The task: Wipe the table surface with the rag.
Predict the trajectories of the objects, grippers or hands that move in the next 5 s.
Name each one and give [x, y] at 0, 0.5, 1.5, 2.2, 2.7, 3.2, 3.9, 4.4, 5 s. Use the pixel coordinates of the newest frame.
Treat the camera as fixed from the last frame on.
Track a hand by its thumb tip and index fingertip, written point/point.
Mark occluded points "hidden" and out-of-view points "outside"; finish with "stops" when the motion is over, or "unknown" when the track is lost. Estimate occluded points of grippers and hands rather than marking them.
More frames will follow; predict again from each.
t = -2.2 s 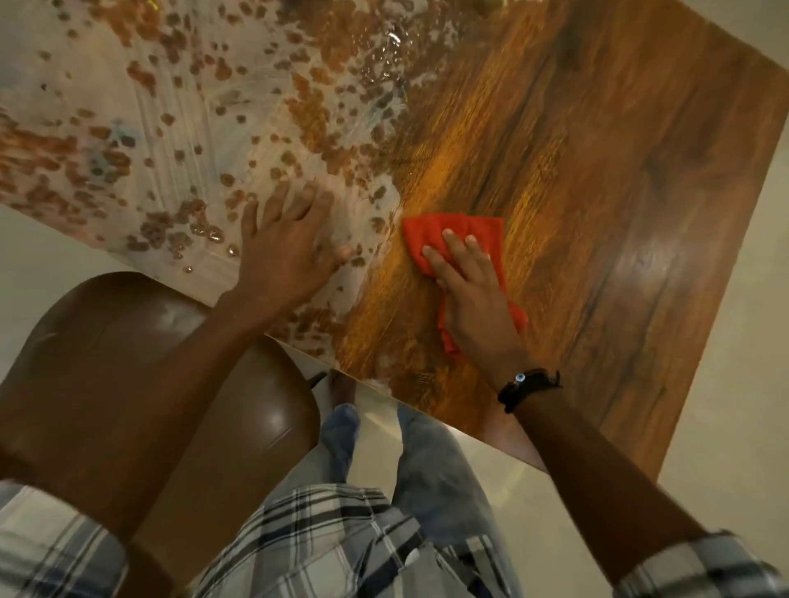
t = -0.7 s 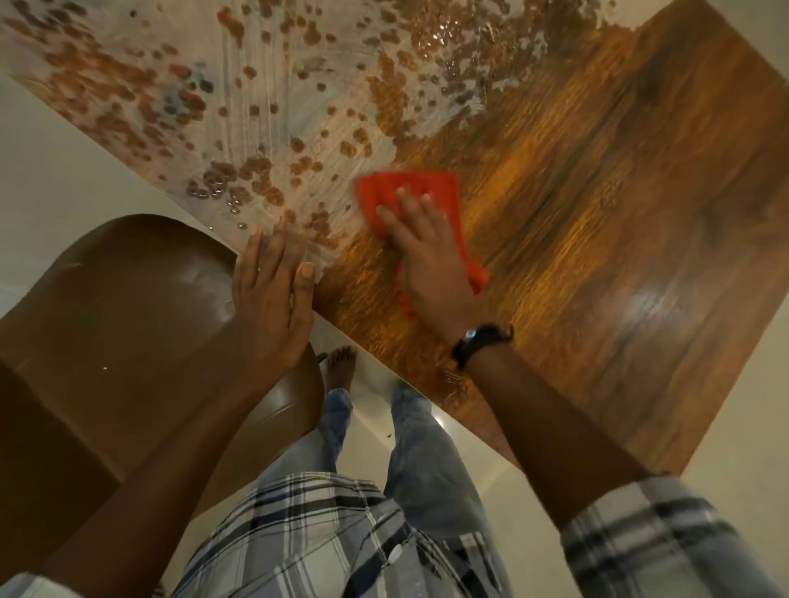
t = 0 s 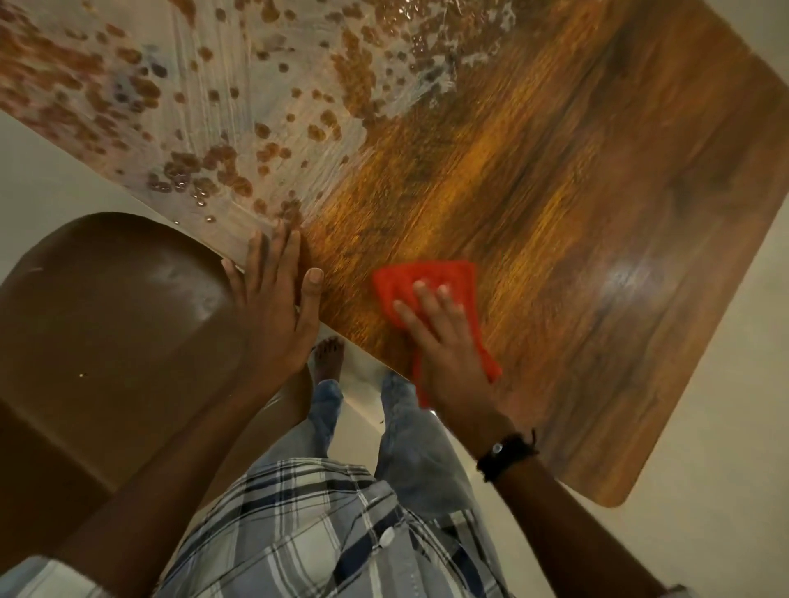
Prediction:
red rag: [436, 314] [485, 158] [350, 238] [414, 146] outside [553, 11] outside outside outside
left hand: [315, 267]/[294, 228] [297, 274]/[265, 228] [285, 198]/[265, 161] [349, 118]/[368, 5] [374, 86]/outside [430, 71]/outside [443, 70]/outside [442, 72]/outside [449, 89]/outside
right hand: [419, 348]/[404, 294] [476, 160]/[463, 124] [343, 288]/[300, 257] [418, 183]/[373, 153] outside [544, 21]/outside outside [527, 8]/outside outside

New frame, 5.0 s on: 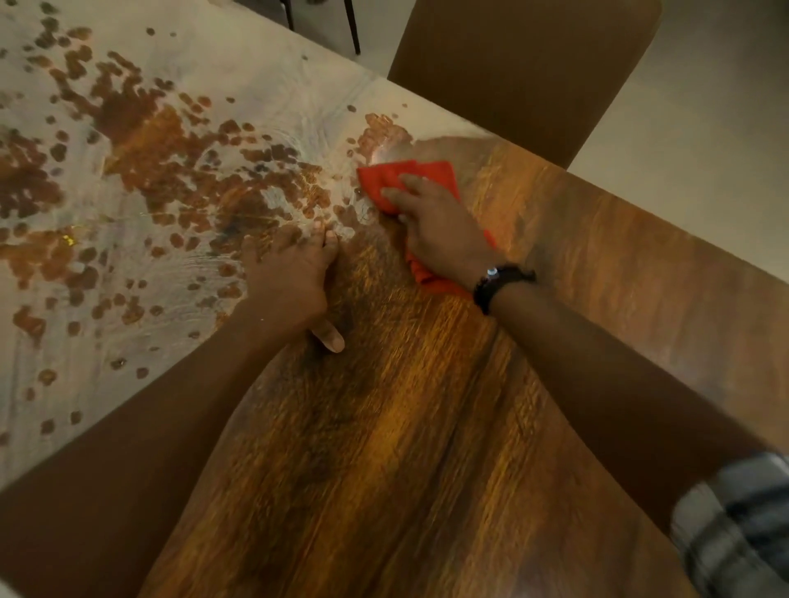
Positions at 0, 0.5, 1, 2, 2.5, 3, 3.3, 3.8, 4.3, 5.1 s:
red rag: [422, 212] [444, 152] [466, 198] [326, 335] [294, 356] [390, 330] [346, 473] [300, 478] [195, 434] [42, 572]
left hand: [344, 349]/[333, 231] [344, 344]/[334, 228] [346, 346]/[336, 225] [229, 453]/[166, 331] [225, 453]/[163, 331] [221, 450]/[163, 331] [223, 451]/[165, 331] [134, 452]/[126, 407] outside outside
right hand: [406, 212]/[387, 189] [423, 143]/[419, 120] [445, 188]/[441, 161] [333, 354]/[294, 326] [291, 371]/[254, 333] [369, 332]/[354, 292] [351, 496]/[301, 459] [303, 497]/[251, 460] [178, 455]/[151, 412] outside

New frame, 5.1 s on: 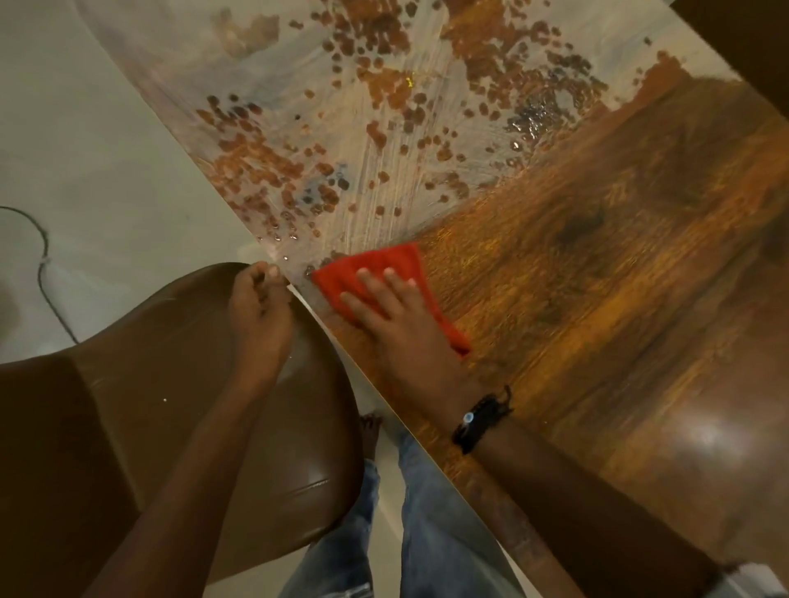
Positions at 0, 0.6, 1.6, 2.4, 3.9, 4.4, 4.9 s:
red rag: [385, 296] [459, 214] [386, 234] [569, 126] [709, 107] [601, 93] [587, 51]
left hand: [271, 267]/[272, 264] [262, 275]/[276, 271] [294, 259]/[286, 255] [477, 232]/[453, 124] [476, 219]/[458, 131] [481, 230]/[459, 132] [478, 228]/[461, 125]
right hand: [382, 325]/[349, 287] [450, 223]/[429, 186] [390, 255]/[353, 228] [574, 133]/[550, 105] [711, 79]/[720, 56] [594, 87]/[587, 59] [569, 43]/[569, 18]

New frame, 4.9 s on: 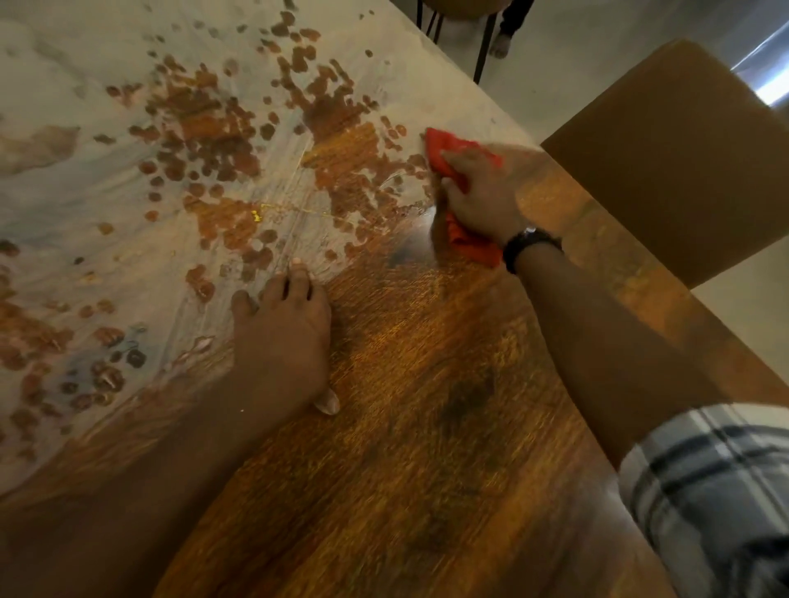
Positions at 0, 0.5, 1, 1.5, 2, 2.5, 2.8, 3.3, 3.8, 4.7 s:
red rag: [466, 187] [470, 201] [475, 211] [409, 298] [219, 407] [154, 341] [236, 361] [72, 439] [56, 408] [66, 416]
left hand: [337, 409]/[318, 270] [339, 409]/[316, 269] [342, 405]/[318, 267] [227, 438]/[184, 354] outside outside outside outside outside outside
right hand: [446, 179]/[445, 153] [450, 186]/[450, 164] [460, 197]/[456, 174] [394, 298]/[377, 266] [206, 431]/[172, 394] [120, 358]/[97, 316] [232, 373]/[202, 335] [63, 484]/outside [26, 432]/outside [61, 441]/[11, 409]

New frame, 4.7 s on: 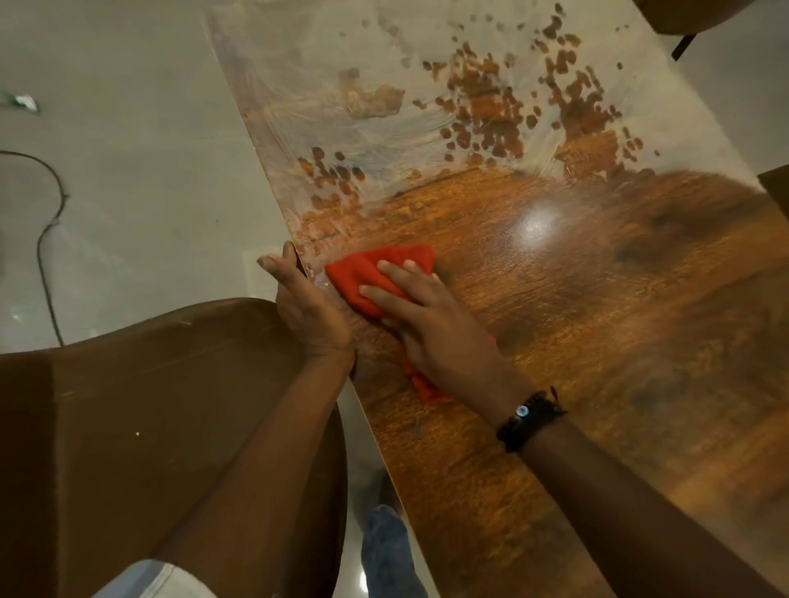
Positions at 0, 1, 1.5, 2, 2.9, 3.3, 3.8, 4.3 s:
red rag: [397, 302] [489, 224] [414, 262] [387, 305] [475, 265] [359, 225] [501, 179] [513, 171]
left hand: [261, 263]/[290, 236] [260, 271]/[262, 247] [259, 269]/[262, 246] [258, 266]/[266, 244] [259, 268]/[276, 246] [268, 263]/[271, 241] [289, 253]/[281, 233] [296, 245]/[285, 229]
right hand: [392, 318]/[365, 286] [470, 219]/[462, 188] [416, 269]/[387, 236] [387, 325]/[361, 291] [452, 255]/[455, 223] [354, 234]/[332, 207] [486, 175]/[481, 148] [502, 167]/[493, 141]

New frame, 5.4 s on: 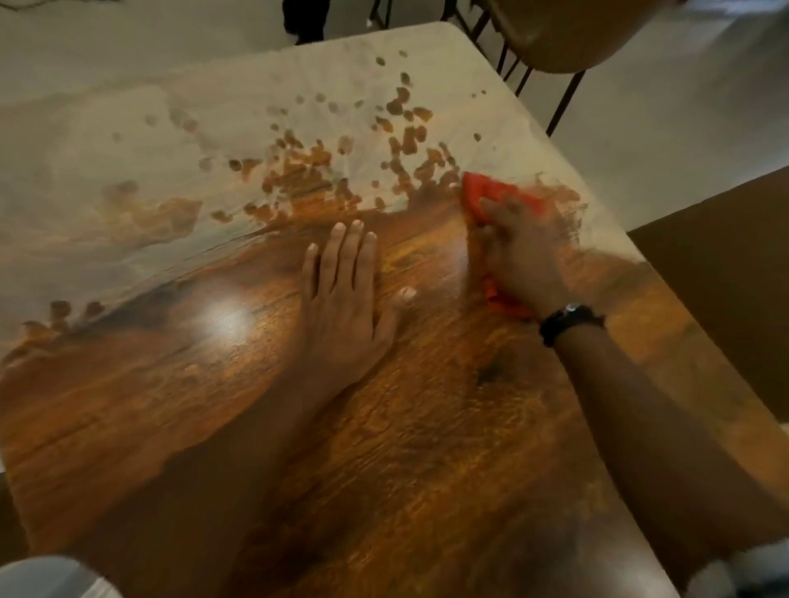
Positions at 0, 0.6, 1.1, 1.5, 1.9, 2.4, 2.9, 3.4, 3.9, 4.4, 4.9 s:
red rag: [505, 228] [622, 266] [531, 225] [693, 362] [518, 193] [573, 194] [514, 238] [475, 261] [539, 236] [535, 290] [460, 328]
left hand: [404, 287]/[368, 232] [410, 292]/[382, 243] [410, 295]/[383, 246] [415, 294]/[390, 249] [414, 293]/[386, 247] [414, 288]/[379, 245] [413, 291]/[379, 245] [416, 292]/[380, 240] [416, 288]/[378, 235] [410, 279]/[368, 228] outside
right hand: [489, 228]/[477, 201] [627, 250]/[624, 230] [522, 221]/[514, 195] [690, 337]/[701, 319] [500, 185]/[500, 163] [561, 177]/[563, 159] [498, 234]/[493, 205] [460, 267]/[454, 233] [524, 222]/[527, 196] [514, 273]/[523, 243] [437, 310]/[449, 271]

